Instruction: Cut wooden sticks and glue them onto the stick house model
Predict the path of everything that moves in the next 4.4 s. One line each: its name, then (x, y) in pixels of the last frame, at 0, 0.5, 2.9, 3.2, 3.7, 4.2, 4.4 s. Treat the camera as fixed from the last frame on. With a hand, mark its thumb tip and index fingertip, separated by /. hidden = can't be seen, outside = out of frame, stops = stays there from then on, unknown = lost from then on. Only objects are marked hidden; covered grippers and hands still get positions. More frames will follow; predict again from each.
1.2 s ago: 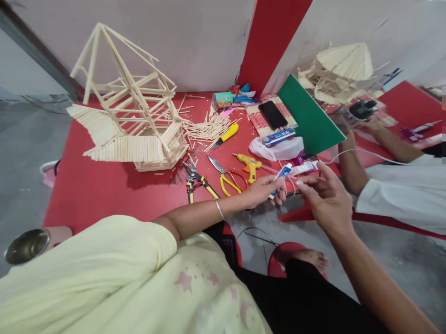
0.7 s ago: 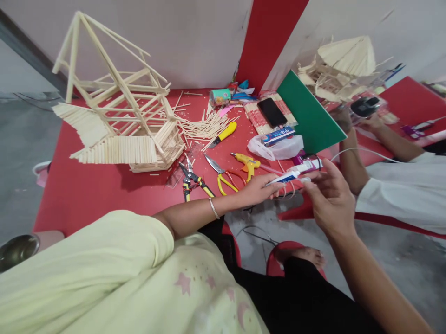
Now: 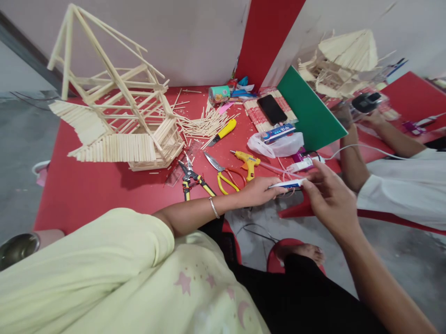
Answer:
blue and white tube: (288, 185) (288, 187) (299, 198) (284, 201) (286, 204) (296, 201) (286, 207)
small blue carton: (278, 133) (278, 133) (288, 157) (287, 173) (290, 177) (292, 184) (294, 189)
left hand: (289, 190)/(282, 194) (290, 193)/(280, 195) (287, 145)/(292, 160) (292, 163)/(298, 174) (291, 167)/(297, 177) (291, 168)/(281, 163) (320, 198)/(325, 187)
right hand: (304, 182)/(312, 160) (302, 186)/(305, 163) (333, 201)/(346, 175) (313, 198)/(304, 179) (314, 206)/(296, 191) (325, 206)/(311, 192) (313, 207)/(305, 199)

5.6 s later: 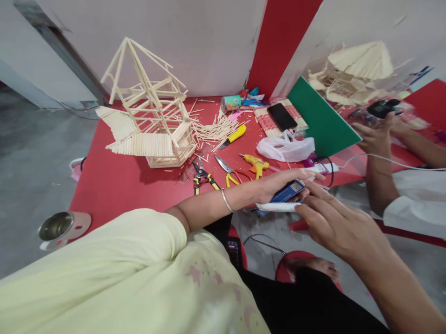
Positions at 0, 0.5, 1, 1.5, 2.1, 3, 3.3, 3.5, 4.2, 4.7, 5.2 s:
blue and white tube: (277, 207) (285, 205) (318, 197) (329, 199) (344, 203) (307, 189) hidden hidden hidden hidden hidden
small blue carton: (287, 192) (287, 192) (273, 201) (275, 197) (273, 200) (276, 201) (279, 200) (281, 200) (280, 203) stops
left hand: (313, 174)/(331, 180) (315, 184)/(329, 179) (310, 188)/(318, 186) (304, 190)/(320, 192) (300, 198)/(317, 201) (310, 194)/(320, 200) unknown
right hand: (307, 210)/(295, 209) (317, 203)/(314, 203) (350, 195)/(354, 189) unknown

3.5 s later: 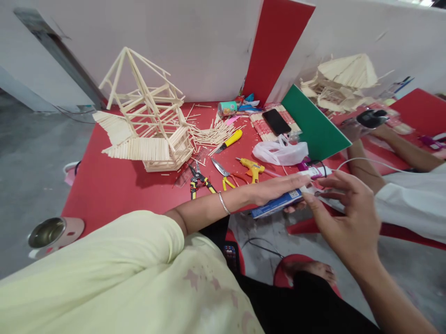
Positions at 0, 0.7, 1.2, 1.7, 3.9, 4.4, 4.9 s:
small blue carton: (276, 203) (275, 207) (276, 209) (275, 209) hidden (292, 139) (278, 145)
white plastic bag: (280, 151) (280, 151) (280, 151) (280, 151) (290, 151) (276, 151) (272, 147)
left hand: (313, 180)/(317, 192) (314, 190)/(309, 199) (309, 178)/(313, 203) (305, 175)/(303, 203) (284, 162)/(277, 149) (269, 160)/(277, 159) (270, 136)/(269, 143)
right hand: (305, 197)/(335, 170) (323, 192)/(330, 171) (307, 194)/(312, 178) (304, 201)/(320, 176) unknown

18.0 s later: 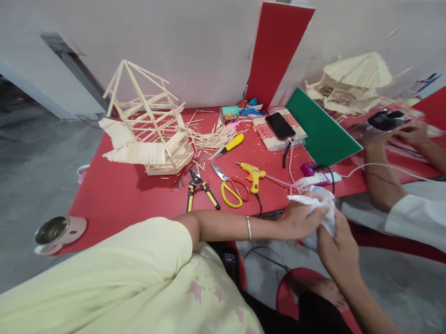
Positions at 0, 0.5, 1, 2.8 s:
white plastic bag: (317, 209) (325, 200) hidden hidden
right hand: (318, 222)/(324, 204) (324, 216)/(348, 202) (325, 215)/(339, 204) (314, 214)/(317, 208)

